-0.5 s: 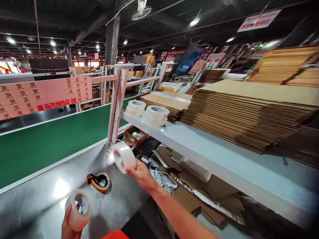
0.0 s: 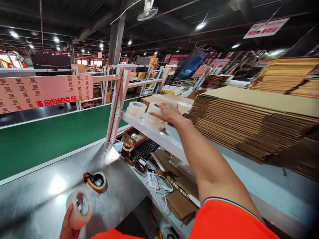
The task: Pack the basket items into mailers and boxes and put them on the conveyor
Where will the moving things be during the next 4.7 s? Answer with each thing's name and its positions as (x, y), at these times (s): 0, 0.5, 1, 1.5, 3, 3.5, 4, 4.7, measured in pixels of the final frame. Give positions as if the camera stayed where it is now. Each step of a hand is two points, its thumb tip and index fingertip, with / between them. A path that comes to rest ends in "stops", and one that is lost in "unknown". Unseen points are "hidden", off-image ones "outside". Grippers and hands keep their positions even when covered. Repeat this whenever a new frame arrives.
clear tape roll: (81, 198) (91, 187) (81, 188) (79, 191) (79, 222) (80, 228) (83, 225) (87, 219)
right hand: (149, 112)/(156, 107) (98, 194)/(92, 183) (92, 182)/(88, 177) unknown

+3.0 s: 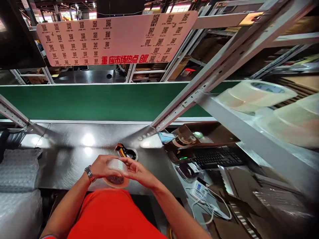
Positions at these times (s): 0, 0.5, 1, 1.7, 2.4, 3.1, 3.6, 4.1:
clear tape roll: (116, 173) (115, 177) (116, 176) (120, 175) (123, 181) (125, 184) (129, 186) (138, 185)
left hand: (120, 174)/(119, 158) (118, 173)/(115, 163) (119, 173)/(118, 165) (123, 173)/(120, 164) (125, 165)/(125, 167) (125, 165)/(124, 170) (132, 169)/(129, 171) (135, 178)/(138, 168)
right hand: (123, 173)/(117, 161) (122, 171)/(120, 173) (125, 170)/(123, 174) (125, 167)/(124, 169) unknown

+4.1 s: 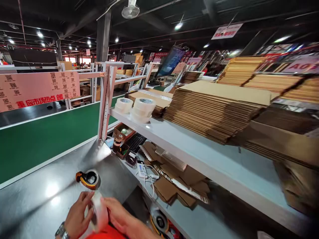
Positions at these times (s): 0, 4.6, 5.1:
clear tape roll: (98, 212) (167, 129) (167, 129)
small brown bottle: (118, 139) (114, 156) (125, 140)
left hand: (94, 207)/(95, 192) (77, 226)/(75, 224) (86, 205)/(84, 207)
right hand: (101, 196)/(98, 206) (117, 161)/(112, 153) (121, 142)/(123, 141)

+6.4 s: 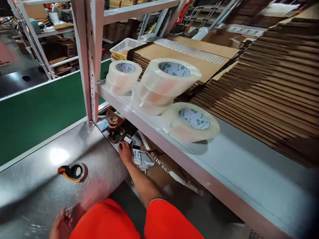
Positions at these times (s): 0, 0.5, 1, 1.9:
right hand: (119, 147)/(120, 143) (135, 163)/(139, 158) (130, 160)/(130, 154) (119, 150)/(121, 148)

